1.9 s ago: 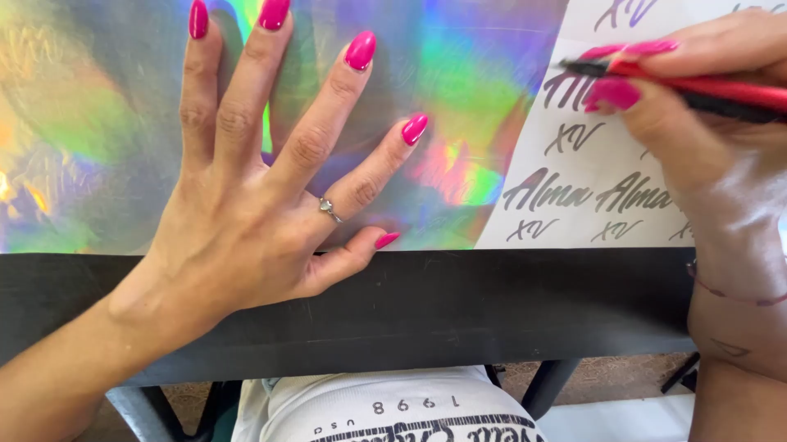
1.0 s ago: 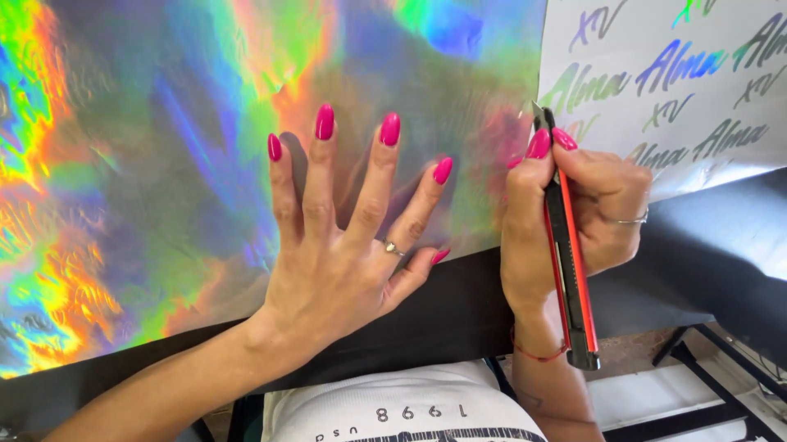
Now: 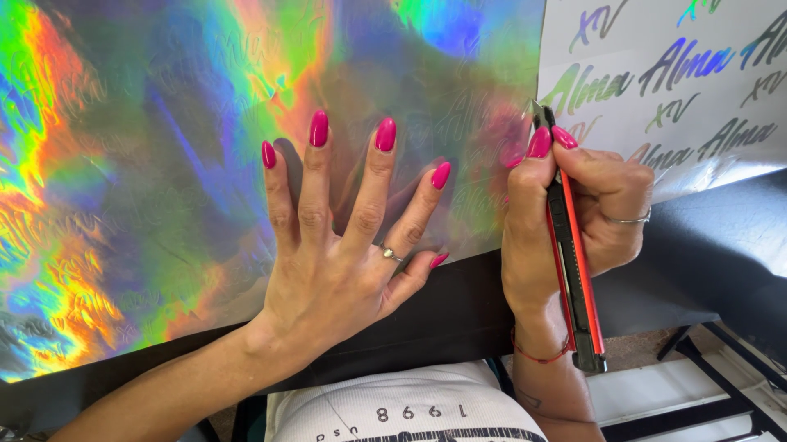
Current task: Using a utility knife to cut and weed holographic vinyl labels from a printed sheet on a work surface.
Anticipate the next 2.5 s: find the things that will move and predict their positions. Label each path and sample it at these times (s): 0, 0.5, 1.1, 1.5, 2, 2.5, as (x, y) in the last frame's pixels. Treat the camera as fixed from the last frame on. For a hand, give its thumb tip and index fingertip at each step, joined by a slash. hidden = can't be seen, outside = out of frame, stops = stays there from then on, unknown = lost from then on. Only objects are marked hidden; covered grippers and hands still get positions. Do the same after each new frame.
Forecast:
red and black utility knife: (568, 239) (565, 237) (571, 265) (559, 260) (559, 255) (573, 271)
left hand: (450, 244)/(446, 172) (457, 242)/(454, 163) (456, 182)/(462, 92) (466, 190)/(462, 91) (469, 196)/(465, 87) (469, 191)/(464, 97)
right hand: (547, 156)/(561, 164) (547, 156)/(557, 167) (558, 203)/(585, 217) (541, 196)/(564, 213) (538, 189)/(559, 203) (552, 212)/(585, 225)

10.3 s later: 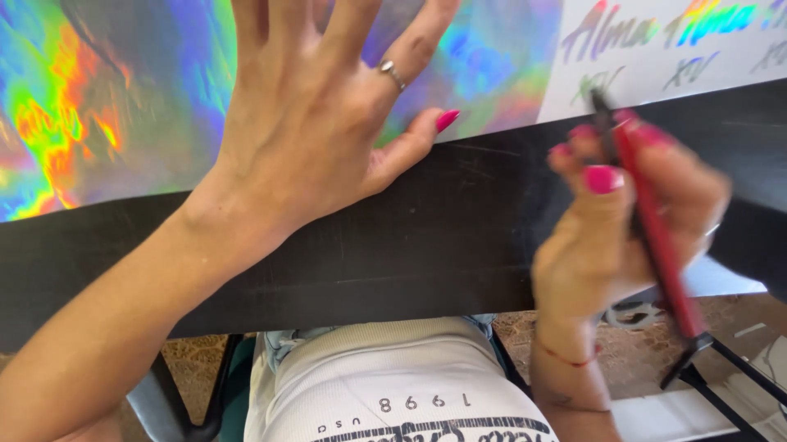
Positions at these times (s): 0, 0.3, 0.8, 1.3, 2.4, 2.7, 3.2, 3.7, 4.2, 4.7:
red and black utility knife: (648, 219) outside outside outside outside outside outside outside outside outside
left hand: (443, 95)/outside (476, 175)/(529, 39) (460, 243)/(504, 97) outside outside outside outside outside outside outside
right hand: (618, 156)/(651, 147) outside unknown

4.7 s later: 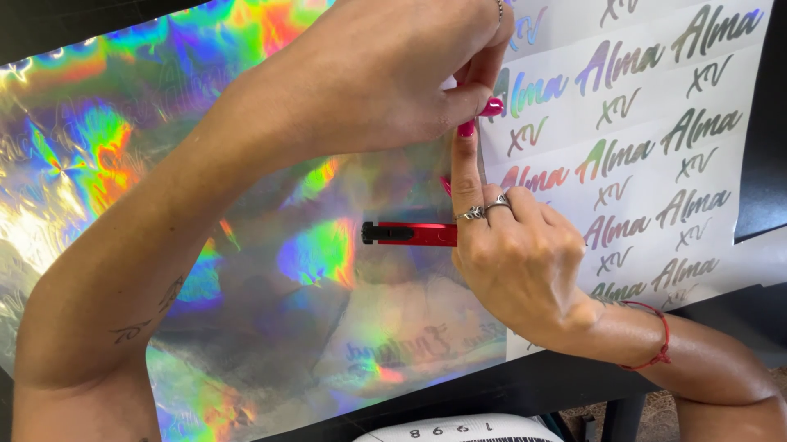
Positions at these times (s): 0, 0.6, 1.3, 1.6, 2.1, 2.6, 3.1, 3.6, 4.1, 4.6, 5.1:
red and black utility knife: (451, 235) (452, 235) (448, 241) (445, 242) (443, 244) (444, 234) (433, 235) (436, 234) (430, 237) (774, 199) (673, 23)
left hand: (457, 95)/(458, 96) (458, 88)/(452, 91) (443, 80)/(453, 101) (443, 77)/(456, 91) (431, 80)/(453, 97) (437, 80)/(450, 95) (445, 81)/(454, 103) (442, 79)/(451, 97) (443, 104)/(465, 104) (447, 137)/(466, 129) (436, 160)/(475, 125)
right hand: (509, 214)/(465, 146) (507, 225)/(455, 147) (499, 213)/(445, 138) (500, 219)/(449, 139) (488, 229)/(438, 147) (489, 231)/(432, 138) (486, 234)/(466, 242) (488, 239)/(439, 181) (486, 225)/(435, 181) outside/(674, 136) (692, 3)/(594, 32)

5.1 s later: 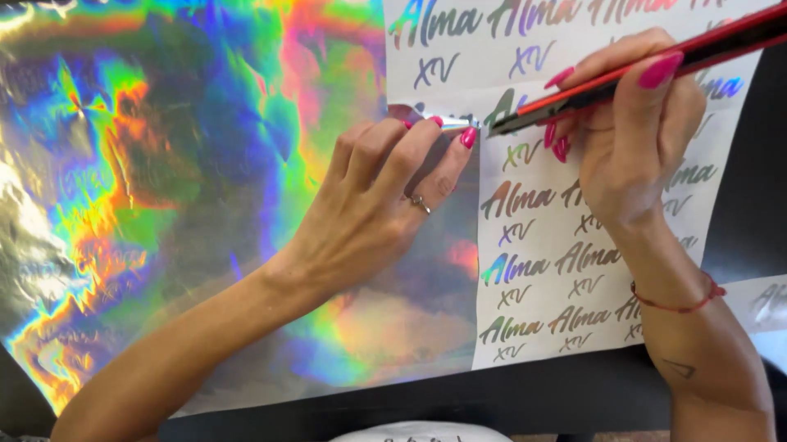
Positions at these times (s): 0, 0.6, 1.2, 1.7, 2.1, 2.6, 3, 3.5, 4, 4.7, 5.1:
red and black utility knife: (646, 74) (623, 69) (633, 66) (589, 91) (587, 98) (589, 101) (597, 95) (608, 89) (581, 120) (535, 120) (611, 100)
left hand: (425, 164)/(465, 136) (426, 158)/(464, 132) (432, 179)/(453, 157) (428, 189)/(454, 156) (414, 188)/(457, 148) (413, 192)/(458, 151) (440, 188)/(460, 163) (432, 162)/(454, 176) (427, 169)/(410, 187) (449, 170)/(437, 165) (459, 161)/(424, 174)
right hand: (658, 57)/(581, 71) (631, 54)/(568, 71) (638, 49)/(569, 69) (581, 91)/(529, 83) (569, 94)/(523, 87) (560, 99)/(517, 87) (567, 93)/(520, 84) (572, 92)/(518, 87) (532, 144)/(516, 134) (521, 139)/(484, 138) (636, 89)/(583, 83)

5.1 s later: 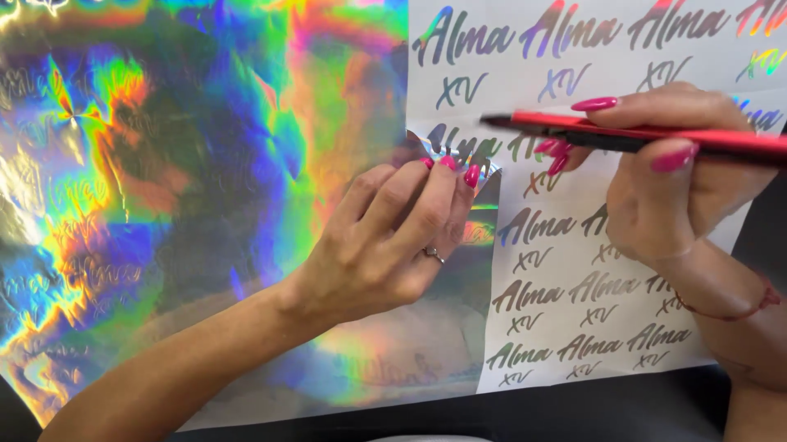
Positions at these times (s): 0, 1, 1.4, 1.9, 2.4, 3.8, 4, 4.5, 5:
red and black utility knife: (646, 139) (630, 147) (619, 185) (619, 187) (622, 191) (625, 191) (626, 188) (631, 187) (605, 412)
left hand: (476, 192)/(438, 205) (466, 195)/(465, 190) (466, 199)/(459, 191) (468, 192)/(458, 187) (471, 184)/(444, 204) (471, 191)/(452, 202) (471, 190)/(442, 213) (474, 192)/(452, 202) (389, 172)/(463, 145)
right hand: (679, 134)/(612, 115) (650, 153)/(598, 121) (618, 200)/(583, 161) (613, 198)/(582, 161) (602, 200)/(563, 159) (606, 202)/(563, 160) (607, 201)/(563, 157) (620, 199)/(573, 154) (575, 310)/(592, 249)

